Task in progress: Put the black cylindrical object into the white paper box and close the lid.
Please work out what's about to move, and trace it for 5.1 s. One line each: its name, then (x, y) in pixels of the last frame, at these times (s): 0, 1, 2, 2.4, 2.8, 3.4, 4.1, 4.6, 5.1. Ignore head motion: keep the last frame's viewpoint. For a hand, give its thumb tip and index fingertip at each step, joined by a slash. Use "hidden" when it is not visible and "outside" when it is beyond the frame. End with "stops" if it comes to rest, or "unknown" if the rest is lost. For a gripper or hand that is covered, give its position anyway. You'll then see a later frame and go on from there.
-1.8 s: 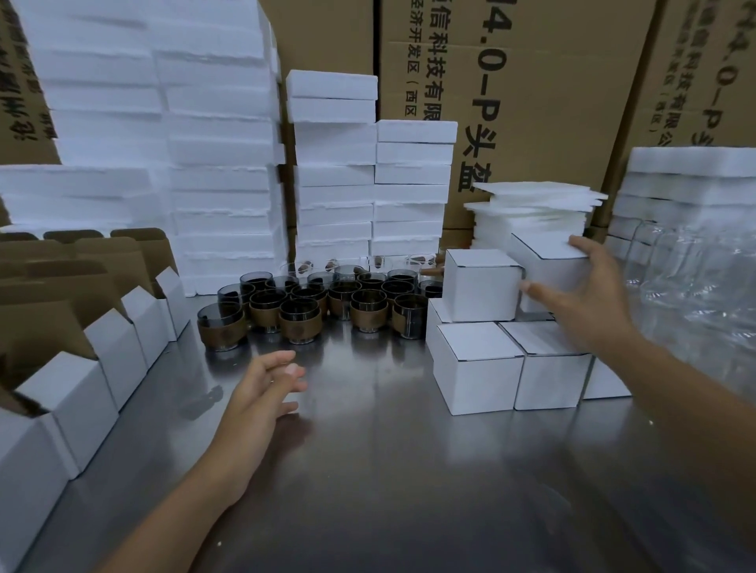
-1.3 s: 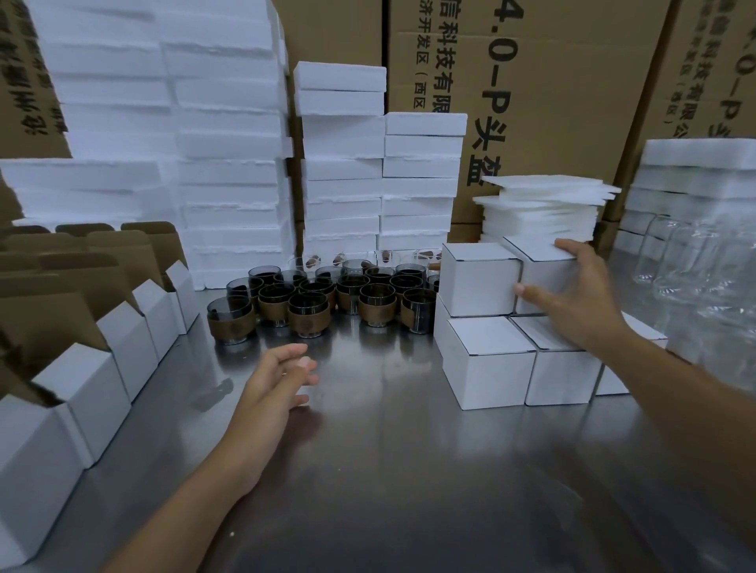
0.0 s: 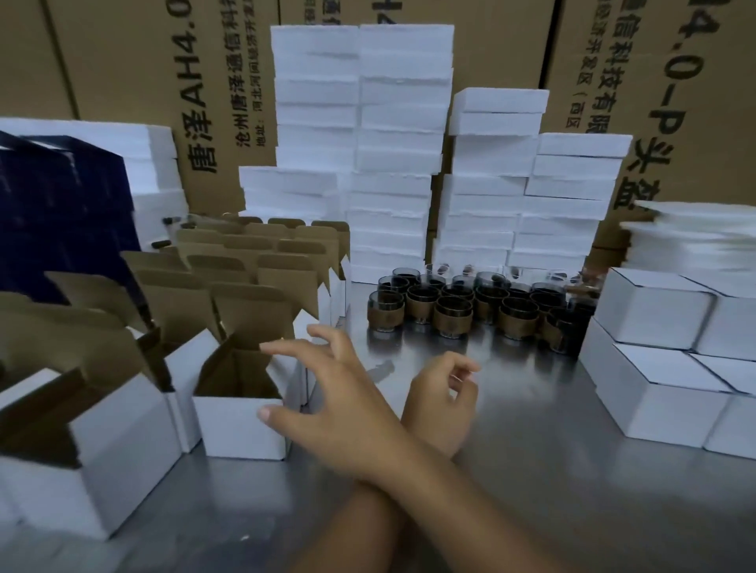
white paper box: (246, 402) (426, 273) (511, 365) (510, 362) (512, 358) (521, 361) (564, 356) stops
dark glass cup with brown sleeve: (452, 317) (452, 317) (452, 317) (452, 317) (445, 324) (470, 324) (508, 355) (504, 342) (521, 339)
left hand: (466, 373)/(480, 364) (429, 355)/(440, 347) (459, 345)/(471, 338) (443, 328)/(444, 300) (452, 327)/(445, 316) (471, 323)/(463, 320) (497, 353)/(488, 333) (459, 330)/(478, 332) (454, 333)/(469, 334)
right hand: (254, 403)/(256, 342) (449, 285)/(480, 253) (505, 378)/(543, 326) (496, 376)/(549, 322) (496, 373)/(549, 321) (513, 370)/(574, 326) (476, 377)/(528, 323) (498, 354)/(526, 330) (545, 341)/(509, 343)

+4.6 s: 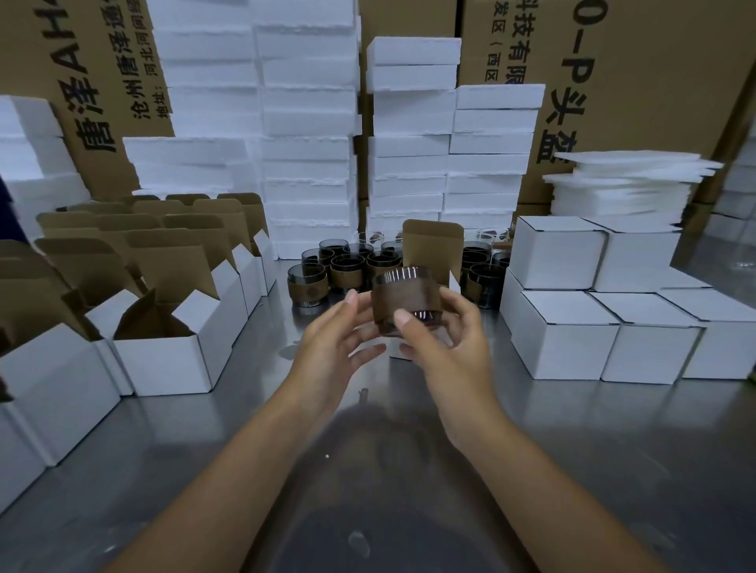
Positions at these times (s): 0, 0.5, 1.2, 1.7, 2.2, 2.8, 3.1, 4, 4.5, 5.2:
white paper box: (432, 301) (432, 301) (432, 301) (432, 301) (432, 301) (432, 301) (432, 301) (432, 301) (432, 301) (430, 325)
dark glass cup with brown sleeve: (406, 300) (424, 295) (405, 317) (395, 315) (399, 314) (404, 315) (412, 319) (416, 310) (415, 307) (467, 280)
left hand: (356, 293)/(383, 293) (351, 296)/(374, 297) (384, 311)/(393, 305) (378, 318)/(370, 297) (398, 331)/(394, 292) (384, 310)/(391, 287) (402, 335)/(391, 294) (390, 313)/(395, 282) (394, 313)/(392, 282) (414, 323)/(417, 288)
right hand: (397, 312)/(428, 285) (445, 294)/(412, 301) (367, 346)/(409, 292) (372, 340)/(408, 285) (373, 342)/(410, 293) (377, 349)/(408, 290) (385, 348)/(410, 287) (410, 297)/(395, 319) (414, 299)/(400, 307) (450, 287)/(473, 260)

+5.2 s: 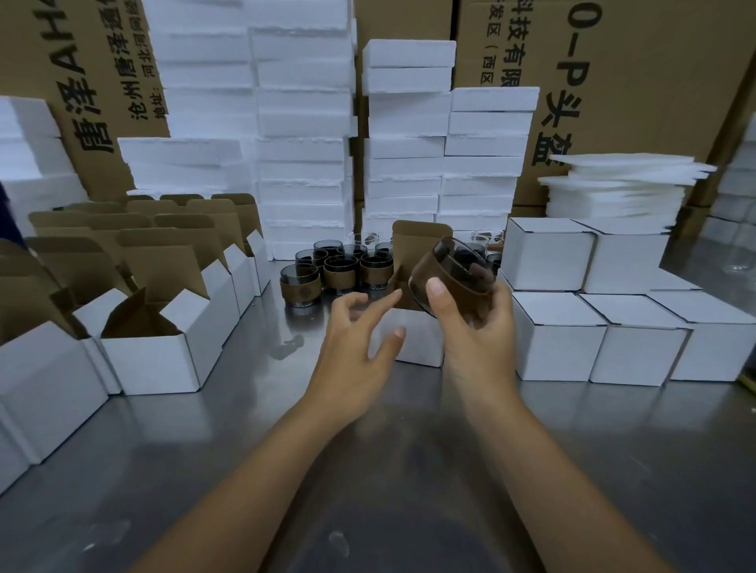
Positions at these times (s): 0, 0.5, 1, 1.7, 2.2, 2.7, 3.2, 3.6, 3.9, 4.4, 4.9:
white paper box: (413, 325) (412, 345) (421, 360) (409, 358) (402, 357) stops
dark glass cup with brown sleeve: (452, 280) (430, 283) (432, 287) (411, 303) (400, 328) hidden hidden hidden hidden hidden hidden
left hand: (402, 323)/(405, 288) (411, 339)/(420, 321) (410, 334)/(419, 329) (381, 321)/(384, 282) (376, 321)/(383, 286) (379, 314)/(405, 313) (378, 319)/(372, 294) (365, 314)/(384, 325) (382, 330)/(387, 317) (391, 326)/(389, 310) (390, 327)/(389, 308)
right hand: (434, 287)/(460, 260) (407, 294)/(432, 269) (411, 291)/(431, 272) (393, 332)/(409, 314) (405, 320)/(394, 308) (421, 317)/(439, 285) (420, 316)/(424, 309) (424, 304)/(420, 322) (398, 325)/(410, 302) (407, 314)/(410, 305) (401, 323)/(408, 308)

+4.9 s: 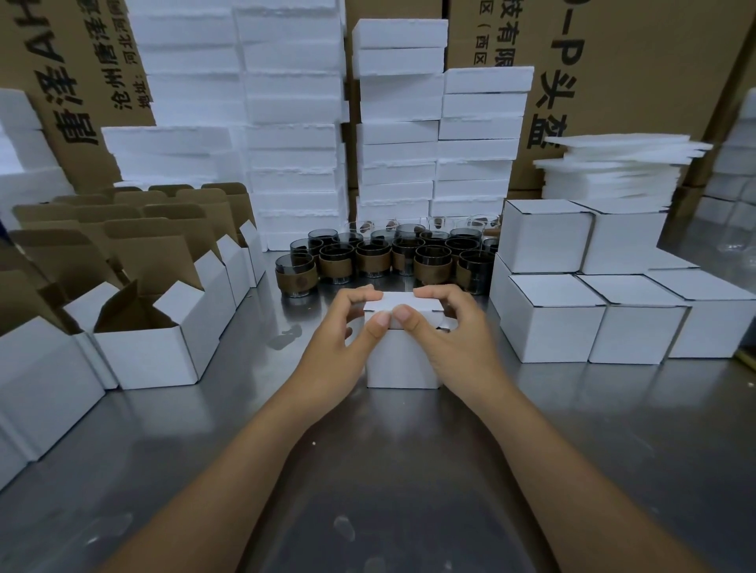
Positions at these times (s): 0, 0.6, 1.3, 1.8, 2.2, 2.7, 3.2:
white paper box: (403, 343) (402, 341) (397, 337) (383, 332) (398, 331) (470, 254) outside
left hand: (389, 313)/(387, 294) (379, 304)/(386, 280) (373, 311)/(370, 288) (363, 312)/(351, 289) (365, 305)/(355, 290) (343, 297)/(350, 293) (350, 303)/(359, 297)
right hand: (400, 308)/(407, 294) (419, 300)/(422, 275) (418, 299)/(440, 277) (341, 370)/(387, 289) (373, 356)/(404, 292) (435, 278)/(509, 213) (725, 188)/outside

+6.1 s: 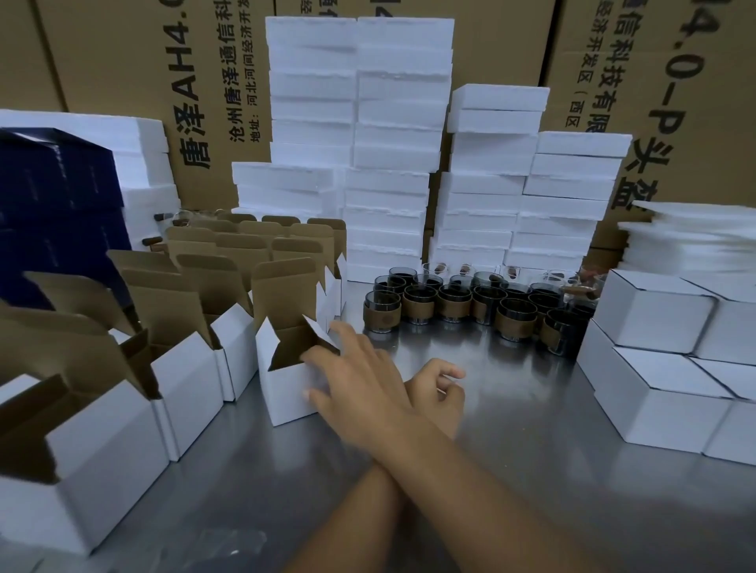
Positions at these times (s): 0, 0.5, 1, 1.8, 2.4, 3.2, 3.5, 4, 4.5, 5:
white paper box: (295, 372) (442, 276) (477, 367) (478, 364) (477, 364) (498, 358) stops
dark glass cup with brown sleeve: (562, 333) (562, 333) (562, 333) (562, 333) (543, 332) (525, 383) (518, 393) (511, 382) (521, 370) (535, 370)
right hand: (309, 379)/(303, 351) (451, 288)/(456, 291) (474, 376)/(474, 351) (530, 333)/(559, 304) (532, 319)/(544, 329) (554, 352)/(525, 378) (540, 362)/(522, 371) (535, 366)/(503, 369) (546, 362)/(503, 363) (560, 354)/(505, 362)

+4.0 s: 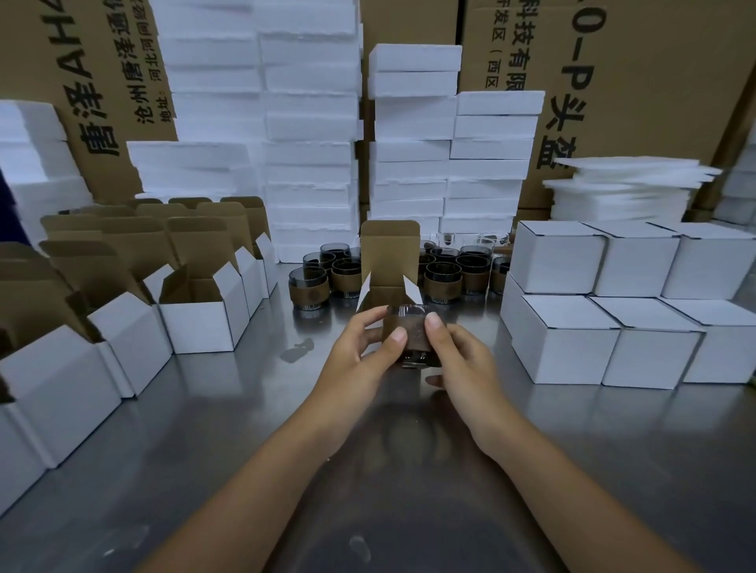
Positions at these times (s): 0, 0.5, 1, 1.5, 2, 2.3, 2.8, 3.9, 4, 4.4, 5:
dark glass cup with brown sleeve: (412, 337) (422, 324) (435, 323) (435, 335) (430, 335) (423, 335) (428, 341) (427, 337) (428, 338) (425, 336) (419, 333)
left hand: (408, 332)/(400, 307) (387, 322)/(393, 307) (379, 316)/(396, 309) (395, 322)/(413, 320) (404, 320)/(418, 307) (408, 335)/(410, 304) (426, 357)/(417, 306) (416, 336)/(412, 297) (417, 336)/(411, 298) (410, 330)/(408, 296) (377, 327)/(395, 297)
right hand: (431, 317)/(410, 327) (440, 312)/(409, 321) (457, 304)/(411, 319) (395, 346)/(436, 306) (388, 360)/(430, 300) (392, 357)/(427, 303) (404, 363)/(435, 305) (448, 301)/(403, 327) (447, 297)/(402, 329) (428, 306)/(405, 329) (392, 348)/(429, 305)

